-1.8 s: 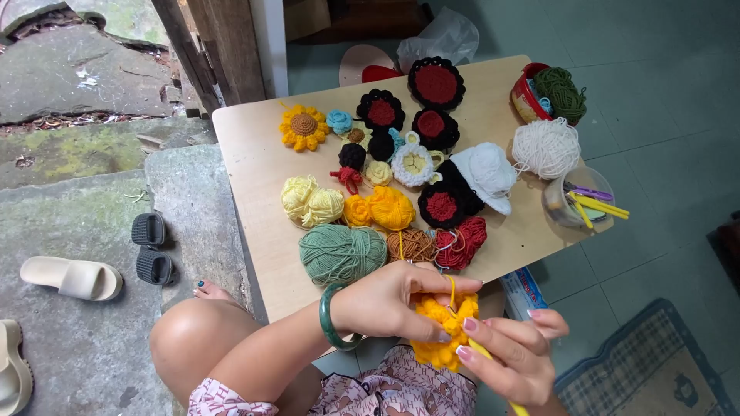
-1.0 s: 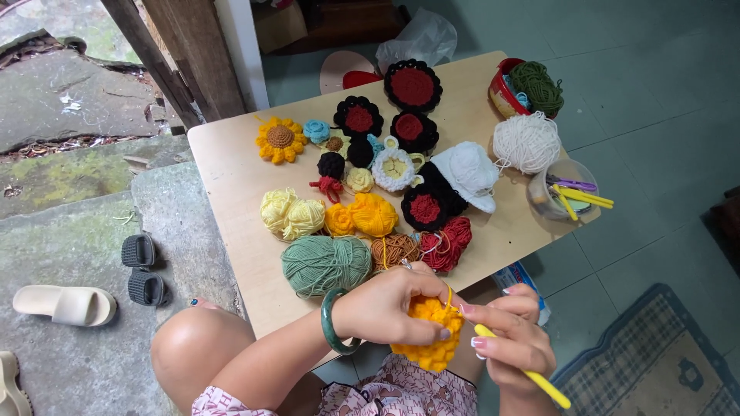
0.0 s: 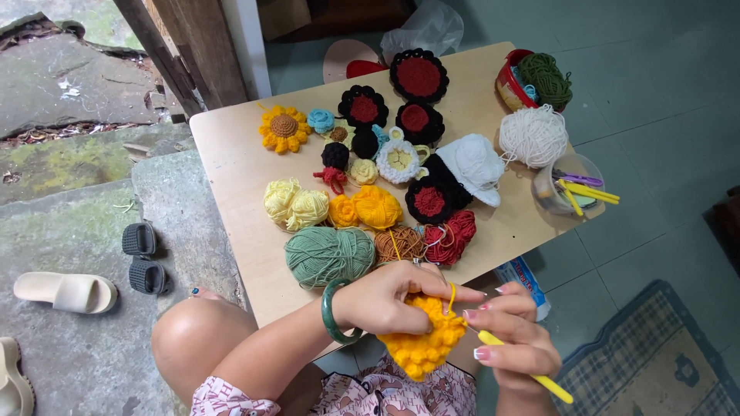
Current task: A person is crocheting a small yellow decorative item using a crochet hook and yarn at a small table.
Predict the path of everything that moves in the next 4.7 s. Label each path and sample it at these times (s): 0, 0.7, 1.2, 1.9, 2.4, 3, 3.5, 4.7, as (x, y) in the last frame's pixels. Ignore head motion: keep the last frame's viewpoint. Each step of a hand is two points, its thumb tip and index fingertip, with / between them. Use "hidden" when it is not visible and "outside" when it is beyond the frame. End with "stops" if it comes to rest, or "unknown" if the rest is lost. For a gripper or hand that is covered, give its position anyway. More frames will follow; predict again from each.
yellow crocheted piece: (423, 336) (431, 342) (447, 308) (426, 354) (413, 336) (429, 321) (444, 338) (450, 320)
yellow-handled crochet hook: (513, 358) (526, 340) (496, 354) (503, 373) (516, 362) (498, 337) (512, 356) (479, 356)
left hand: (416, 324)/(475, 301) (446, 329)/(440, 327) (452, 308)/(477, 280) (442, 340)/(480, 314) (418, 325)/(460, 301) (433, 317)/(465, 285) (435, 335)/(470, 299) (443, 334)/(470, 290)
right hand: (491, 354)/(481, 355) (502, 352)/(502, 347) (463, 336)/(461, 335) (476, 365)/(471, 366) (494, 361)/(474, 362) (466, 340)/(467, 331) (489, 353)/(491, 357) (462, 323)/(456, 343)

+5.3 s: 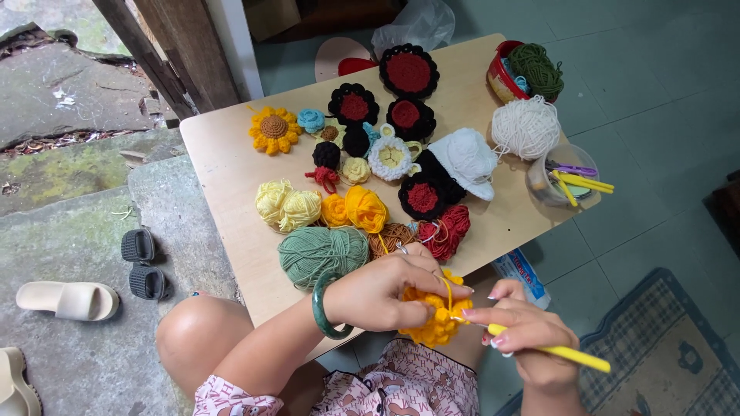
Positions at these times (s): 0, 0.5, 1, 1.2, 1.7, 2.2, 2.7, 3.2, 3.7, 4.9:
yellow crocheted piece: (434, 312) (431, 342) (457, 304) (439, 344) (413, 336) (446, 326) (455, 310) (450, 320) (420, 331) (418, 331)
yellow-handled crochet hook: (532, 341) (498, 356) (494, 349) (509, 358) (520, 359) (527, 333) (498, 350) (492, 360) (509, 366) (526, 343)
left hand: (421, 313)/(461, 302) (439, 340)/(453, 322) (463, 313)/(479, 271) (445, 315)/(481, 299) (424, 306)/(465, 299) (454, 321)/(473, 302) (454, 303)/(485, 275) (450, 322)/(481, 280) (426, 320)/(468, 297) (427, 320)/(465, 301)
right hand: (499, 344)/(499, 346) (470, 332)/(466, 339) (469, 312)/(472, 318) (482, 353)/(482, 356) (497, 352)/(482, 357) (504, 332)/(501, 337) (471, 326)/(472, 336) (465, 340)/(465, 348) (483, 356)/(473, 359) (493, 344)/(501, 348)

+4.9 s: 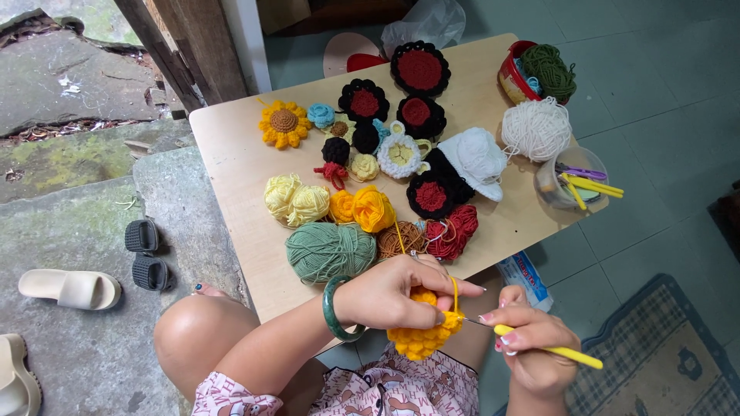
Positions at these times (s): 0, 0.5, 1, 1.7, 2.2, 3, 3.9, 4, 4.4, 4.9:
yellow crocheted piece: (424, 327) (417, 337) (446, 301) (446, 300) (438, 293) (440, 313) (459, 303) (458, 302) (461, 322) (434, 324)
yellow-handled crochet hook: (533, 342) (527, 348) (493, 344) (540, 323) (522, 347) (534, 358) (527, 345) (523, 339) (499, 355) (535, 351)
left hand: (433, 316)/(472, 298) (427, 318)/(472, 310) (447, 303)/(481, 273) (434, 319)/(477, 295) (431, 312)/(470, 288) (431, 308)/(475, 301) (465, 318)/(485, 282) (469, 320)/(494, 275) (465, 330)/(497, 285) (437, 315)/(477, 295)
right hand: (499, 342)/(507, 347) (499, 352)/(503, 352) (460, 321)/(467, 322) (511, 333)/(516, 333) (483, 340)/(477, 338) (505, 349)/(497, 355) (494, 333)/(497, 330) (487, 325)/(491, 321) (461, 330)/(477, 347) (509, 344)/(502, 348)

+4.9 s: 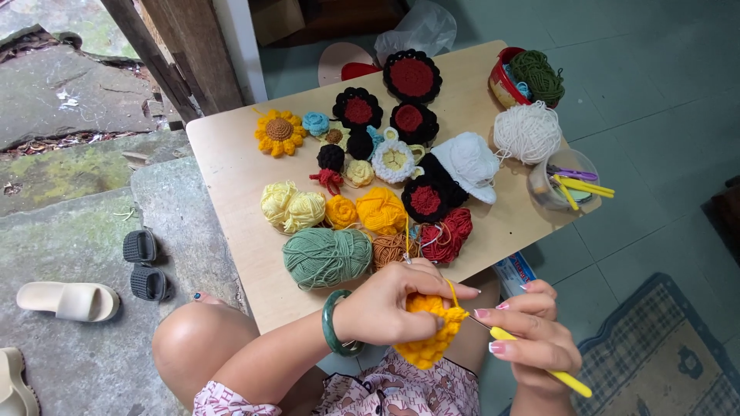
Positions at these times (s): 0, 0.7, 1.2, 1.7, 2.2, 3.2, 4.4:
yellow crocheted piece: (428, 329) (431, 339) (460, 305) (439, 325) (422, 329) (433, 333) (432, 290)
yellow-handled crochet hook: (528, 355) (500, 362) (487, 359) (518, 367) (522, 359) (526, 324) (471, 286)
left hand: (431, 320)/(469, 299) (451, 328)/(452, 321) (467, 331)/(482, 288) (444, 329)/(478, 298) (431, 318)/(447, 316) (450, 302)/(457, 303) (427, 278)/(432, 278)
right hand: (503, 348)/(497, 353) (466, 342)/(469, 346) (459, 319)/(474, 352) (492, 352)/(494, 356) (495, 355)/(491, 354) (502, 324)/(509, 324) (443, 298)/(447, 279)

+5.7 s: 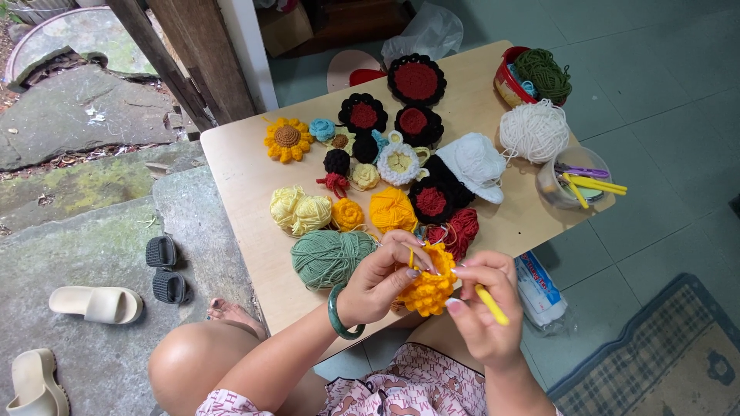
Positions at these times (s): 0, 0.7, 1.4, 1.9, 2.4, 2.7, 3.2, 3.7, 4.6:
yellow crocheted piece: (425, 281) (424, 281) (424, 282) (424, 279) (423, 280) (421, 278) (423, 277) (423, 277) (424, 296)
yellow-handled crochet hook: (482, 295) (509, 341) (488, 354) (480, 357) (491, 350) (489, 350) (475, 348) (457, 350) (467, 342)
right hand: (453, 302)/(457, 272) (499, 332)/(488, 318) (463, 337)/(469, 325) (455, 335)/(459, 327) (467, 335)/(467, 322) (471, 338)/(469, 327) (453, 328)/(454, 320) (435, 324)/(436, 318) (447, 323)/(444, 314)

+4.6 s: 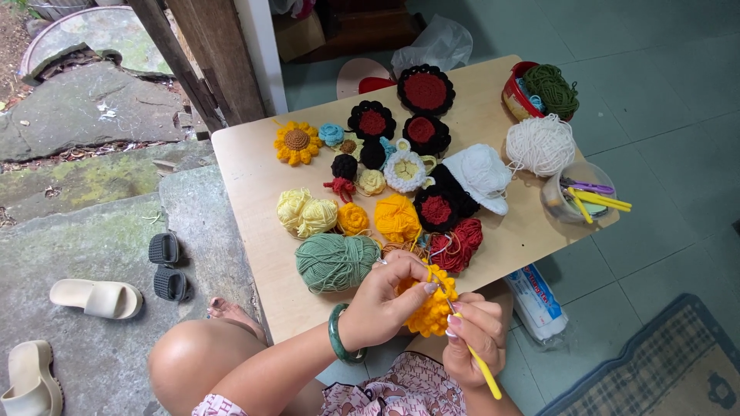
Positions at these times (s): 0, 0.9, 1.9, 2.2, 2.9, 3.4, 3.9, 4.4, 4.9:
yellow crocheted piece: (430, 303) (427, 304) (431, 317) (424, 318) (414, 334) (424, 333) (447, 328) (420, 329) (414, 343)
yellow-handled crochet hook: (472, 350) (474, 352) (486, 343) (490, 341) (501, 329) (503, 325) (479, 365) (507, 353) (509, 355)
left hand: (427, 289)/(427, 287) (424, 297)/(426, 295) (442, 320)/(452, 274) (433, 320)/(445, 279) (411, 327)/(445, 302) (435, 321)/(451, 293) (446, 329)/(463, 278) (433, 326)/(460, 276) (423, 328)/(458, 303)
right hand: (452, 331)/(450, 322) (452, 327)/(449, 321) (465, 328)/(461, 320) (467, 335)/(466, 328) (487, 337)/(479, 333) (484, 325)/(480, 317) (453, 363)/(454, 355) (483, 360)/(476, 352) (484, 358)/(477, 360)

